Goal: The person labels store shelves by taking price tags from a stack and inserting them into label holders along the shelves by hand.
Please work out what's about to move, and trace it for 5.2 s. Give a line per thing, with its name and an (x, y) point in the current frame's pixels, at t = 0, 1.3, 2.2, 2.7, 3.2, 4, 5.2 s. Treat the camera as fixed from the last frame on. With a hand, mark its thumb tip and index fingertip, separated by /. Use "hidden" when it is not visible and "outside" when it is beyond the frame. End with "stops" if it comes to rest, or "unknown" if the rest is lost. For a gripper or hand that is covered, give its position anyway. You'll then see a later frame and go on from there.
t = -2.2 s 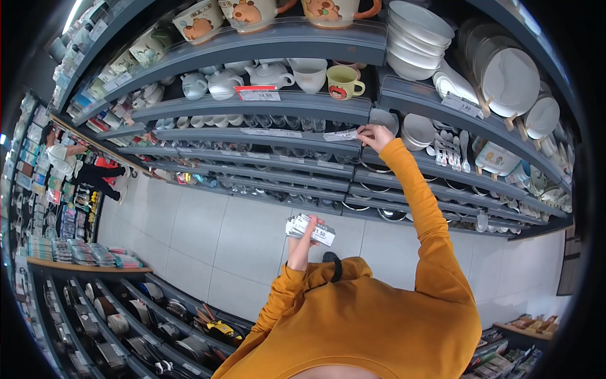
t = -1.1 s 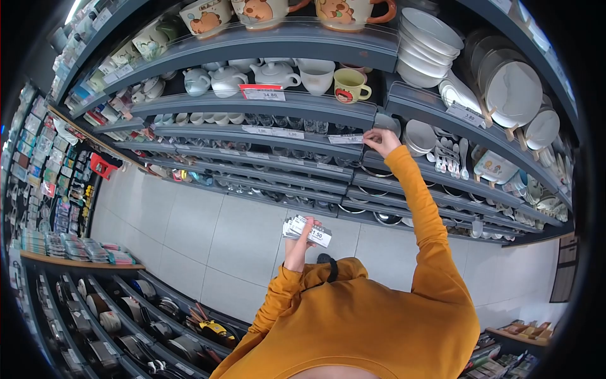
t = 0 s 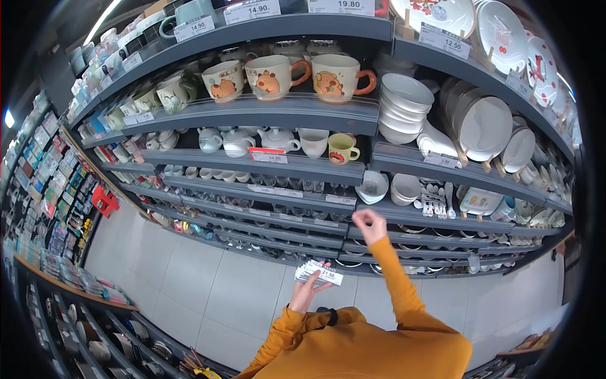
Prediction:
stack of white price tags: (316, 275) (221, 332) (217, 341) (212, 336) (216, 337) (270, 313) (295, 297)
21.50 price tag: (324, 274) (240, 289) (222, 303) (219, 299) (231, 286) (329, 86) (323, 103)
24.00 price tag: hidden (224, 333) (219, 343) (215, 338) (219, 338) (274, 314) (299, 297)
left hand: (318, 272)/(322, 263) (220, 328)/(227, 324) (215, 342)/(222, 334) (210, 337)/(218, 328) (213, 338)/(223, 329) (269, 314)/(276, 304) (294, 297)/(298, 288)
right hand: (355, 218)/(356, 217) (236, 302)/(241, 296) (212, 321)/(217, 303) (208, 317)/(214, 298) (226, 298)/(227, 285) (337, 88)/(340, 80) (331, 101)/(330, 90)

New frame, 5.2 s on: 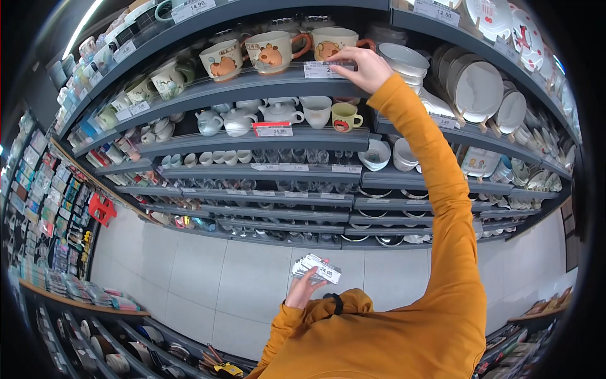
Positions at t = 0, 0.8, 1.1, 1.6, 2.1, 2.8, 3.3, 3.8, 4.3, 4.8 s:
stack of white price tags: (316, 269) (310, 272) (290, 287) (237, 313) (218, 325) (266, 344) (302, 350) (308, 348) (305, 346) (290, 338)
24.00 price tag: (321, 268) (323, 257) (310, 257) (264, 274) (233, 288) (301, 304) (356, 310) (365, 303) (358, 300) (321, 280)
44.50 price tag: hidden (315, 274) (293, 288) (240, 314) (221, 326) (269, 344) (304, 351) (311, 348) (309, 346) (293, 337)
left hand: (316, 268)/(318, 260) (314, 268)/(315, 263) (292, 284)/(296, 277) (235, 313)/(244, 305) (216, 324)/(226, 316) (265, 341)/(277, 336) (303, 350)/(313, 341) (309, 348)/(319, 339) (307, 347)/(315, 338) (291, 337)/(300, 327)
right hand: (336, 67)/(333, 58) (329, 264)/(333, 262) (314, 266)/(318, 264) (252, 290)/(264, 267) (217, 304)/(224, 285) (296, 327)/(302, 308) (355, 335)/(362, 315) (364, 328)/(372, 308) (357, 324)/(365, 304) (318, 301)/(321, 283)

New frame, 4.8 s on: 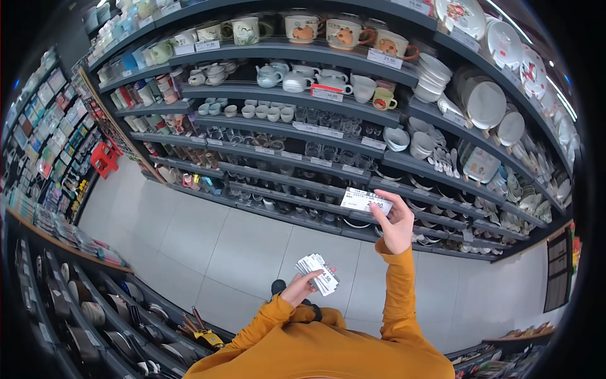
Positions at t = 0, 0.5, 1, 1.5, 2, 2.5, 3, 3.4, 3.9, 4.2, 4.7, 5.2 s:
stack of white price tags: (317, 274) (295, 242) (237, 179) (218, 165) (218, 158) (218, 145) (224, 171) (244, 224) (265, 258) (267, 258) (237, 220) (217, 155)
24.00 price tag: (366, 201) (321, 162) (255, 43) (249, 36) (239, 41) stops
44.50 price tag: (321, 273) (302, 244) (248, 183) (229, 170) (229, 162) (231, 150) (247, 164) (265, 211) (290, 250) (292, 249) (268, 185) (269, 76)
5.50 price tag: hidden hidden hidden hidden hidden hidden hidden hidden (272, 257) (272, 256) (240, 219) (219, 155)
left hand: (320, 271)/(327, 264) (295, 240)/(304, 234) (236, 175)/(246, 172) (216, 160)/(226, 159) (216, 154)/(224, 153) (221, 142)/(224, 142) (230, 164)/(234, 165) (249, 219)/(253, 217) (271, 256)/(275, 251) (271, 254)/(278, 252) (238, 219)/(246, 213) (214, 154)/(224, 152)
right hand: (373, 207)/(375, 192) (324, 162)/(325, 151) (251, 41)/(251, 36) (241, 32)/(242, 30) (234, 36)/(235, 33) (234, 150)/(238, 151) (253, 165)/(252, 172) (277, 220)/(277, 223) (295, 263)/(305, 251) (300, 260)/(306, 252) (273, 188)/(277, 183) (271, 73)/(273, 72)

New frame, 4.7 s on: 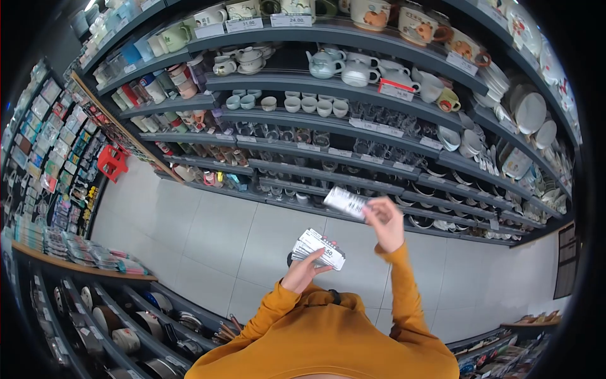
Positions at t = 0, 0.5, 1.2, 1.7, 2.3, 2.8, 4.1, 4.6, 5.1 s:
stack of white price tags: (318, 250) (273, 166) (284, 128) (317, 140) (345, 164) (342, 169) (343, 170) (350, 179) (346, 184)
44.50 price tag: (347, 204) (328, 66) (320, 76) stops
5.50 price tag: (322, 248) (277, 165) (288, 123) (321, 133) (351, 157) (349, 160) (352, 162) (361, 170) (357, 178)
left hand: (321, 251)/(326, 239) (271, 166)/(281, 160) (283, 126)/(290, 120) (320, 137)/(323, 131) (351, 163)/(353, 157) (349, 165)/(352, 159) (347, 167)/(349, 161) (358, 177)/(359, 170) (349, 175)/(354, 169)
right hand: (365, 212)/(367, 205) (338, 64)/(338, 61) (331, 72)/(332, 67) (360, 162)/(360, 158) (373, 170)/(376, 164) (368, 169)/(372, 165) (374, 172)/(376, 169) (384, 180)/(385, 177) (380, 185)/(381, 184)

